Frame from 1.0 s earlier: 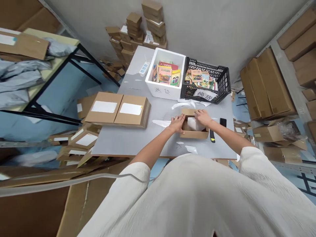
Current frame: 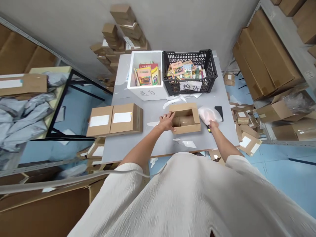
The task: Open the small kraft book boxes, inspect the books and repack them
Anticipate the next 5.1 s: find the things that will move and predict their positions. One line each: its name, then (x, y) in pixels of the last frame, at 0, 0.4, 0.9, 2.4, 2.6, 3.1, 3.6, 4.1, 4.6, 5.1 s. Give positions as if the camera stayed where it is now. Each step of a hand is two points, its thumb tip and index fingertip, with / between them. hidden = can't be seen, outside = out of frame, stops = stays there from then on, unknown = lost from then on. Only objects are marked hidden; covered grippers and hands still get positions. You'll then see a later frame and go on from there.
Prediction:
small open kraft box: (185, 119) (185, 118) (183, 119) (158, 106) stops
white translucent wrapping bag: (209, 115) (206, 117) (209, 116) (209, 116) (209, 116) (207, 116) (206, 118) (189, 123) (187, 128) (191, 136)
small peach picture book: (209, 117) (206, 117) hidden (202, 117) (204, 117) (207, 116) (206, 118) (203, 118) stops
left hand: (176, 131)/(175, 112) (175, 131)/(175, 114) (174, 130)/(178, 128) (160, 117)/(164, 112) (170, 117)/(174, 114) (194, 126)/(199, 120) (202, 127)/(203, 121) (185, 130)/(185, 128) (182, 135)/(181, 128) (188, 133)/(189, 130)
right hand: (207, 120)/(209, 121) (206, 124)/(207, 124) (199, 125)/(197, 124) (180, 113)/(179, 110) (191, 115)/(190, 112) (209, 124)/(211, 122) (208, 125)/(210, 121) (195, 130)/(193, 125) (191, 134)/(189, 130) (192, 136)/(189, 133)

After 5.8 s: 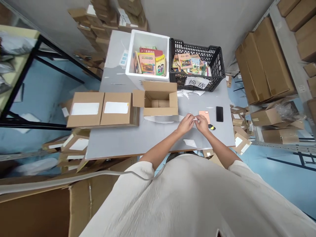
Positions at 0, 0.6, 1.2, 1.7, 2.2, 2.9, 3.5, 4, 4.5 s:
white translucent wrapping bag: (195, 119) (167, 99) (158, 99) (163, 99) stops
small peach picture book: (204, 117) (204, 117) (204, 117) (204, 117) (203, 117) (203, 112) (192, 120) (192, 120) (195, 121)
left hand: (193, 121)/(196, 119) (168, 108)/(172, 105) (162, 106)/(161, 100) (184, 110)/(186, 105) (192, 123)/(195, 119) (193, 124)/(194, 121) (192, 122)/(189, 122) (189, 121)/(187, 122) (189, 124)/(188, 122)
right hand: (196, 120)/(193, 118) (171, 106)/(168, 102) (169, 108)/(166, 104) (194, 112)/(191, 109) (199, 122)/(201, 119) (205, 114)/(203, 115) (193, 124)/(193, 125) (196, 122)/(196, 123) (198, 124)/(199, 124)

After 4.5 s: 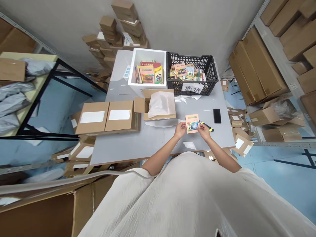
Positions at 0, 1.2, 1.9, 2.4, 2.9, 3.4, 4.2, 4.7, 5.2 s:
small open kraft box: (159, 105) (159, 105) (159, 105) (159, 105) (159, 105) (159, 105) (163, 109) (180, 106) (212, 111)
white translucent wrapping bag: (161, 105) (161, 105) (161, 105) (161, 105) (161, 105) (161, 105) (163, 108) (180, 106) (213, 113)
small peach picture book: (193, 123) (191, 122) (190, 119) (185, 106) (162, 87) (159, 76) stops
left hand: (187, 127)/(186, 125) (192, 122)/(190, 125) (188, 116)/(186, 120) (180, 114)/(179, 112) (157, 96)/(156, 94) (154, 99)/(155, 94) (153, 114)/(151, 108) (166, 110)/(166, 105) (202, 112)/(203, 108)
right hand: (195, 126)/(196, 126) (194, 126)/(193, 125) (195, 123)/(196, 125) (189, 112)/(190, 113) (165, 91)/(168, 93) (164, 88)/(166, 86) (172, 113)/(173, 108) (187, 114)/(189, 108) (218, 121)/(221, 116)

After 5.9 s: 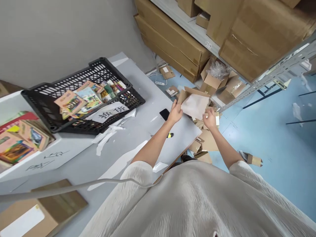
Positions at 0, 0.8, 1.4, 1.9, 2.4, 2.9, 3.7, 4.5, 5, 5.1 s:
black and yellow utility knife: (169, 136) (168, 135) (165, 136) (166, 135) (166, 135) (166, 135) (158, 136) (166, 135) stops
sealed kraft box with white labels: (42, 214) (42, 214) (42, 214) (42, 214) (42, 214) (42, 214) (42, 214) (42, 214) (45, 211) (49, 207)
left hand: (182, 111)/(183, 103) (158, 134)/(159, 128) (156, 138)/(156, 132) (157, 137)/(158, 131) (157, 137)/(158, 132) (158, 137)/(158, 131) (143, 153)/(142, 146) (81, 216)/(78, 205) (76, 224)/(65, 211) (77, 223)/(69, 209)
right hand: (203, 114)/(205, 109) (168, 122)/(172, 116) (169, 120)/(172, 115) (177, 125)/(174, 123) (177, 126)/(172, 121) (180, 126)/(175, 122) (158, 140)/(153, 138) (96, 199)/(90, 198) (77, 214)/(65, 207) (78, 211)/(69, 202)

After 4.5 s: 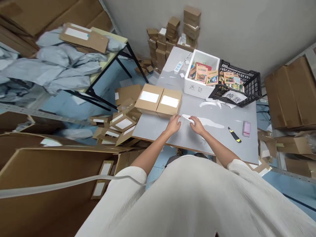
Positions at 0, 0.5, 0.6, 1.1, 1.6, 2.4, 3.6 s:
sealed kraft box with white labels: (170, 103) (171, 104) (172, 104) (184, 107) (203, 114) (205, 115) (213, 123)
left hand: (179, 122)/(181, 116) (173, 122)/(175, 112) (173, 122)/(177, 113) (182, 126)/(188, 117) (198, 133)/(204, 125) (199, 129)/(203, 126) (205, 116)/(200, 110)
right hand: (190, 123)/(187, 119) (177, 119)/(175, 111) (177, 118)/(176, 111) (187, 121)/(187, 115) (203, 127)/(203, 123) (212, 115)/(213, 108) (225, 120)/(228, 117)

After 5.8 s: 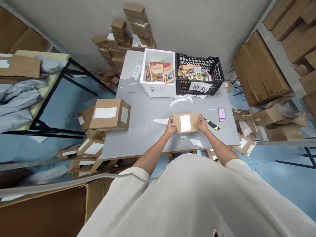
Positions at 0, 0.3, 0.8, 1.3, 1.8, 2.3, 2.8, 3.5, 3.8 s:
sealed kraft box with white labels: (186, 122) (187, 116) (188, 120) (183, 119) (172, 117) (177, 116) (196, 117) (180, 117) (179, 119)
left hand: (178, 126)/(172, 115) (176, 116)/(170, 111) (177, 123)/(177, 117) (178, 123)/(177, 118) (163, 119)/(163, 113) (168, 119)/(168, 113) (194, 121)/(197, 115) (171, 119)/(168, 113) (168, 123)/(165, 117)
right hand: (195, 124)/(198, 113) (199, 115)/(202, 111) (199, 122)/(200, 120) (198, 119)/(200, 118) (178, 118)/(184, 111) (185, 118)/(190, 110) (205, 117)/(207, 113) (192, 121)/(192, 121) (191, 121)/(191, 121)

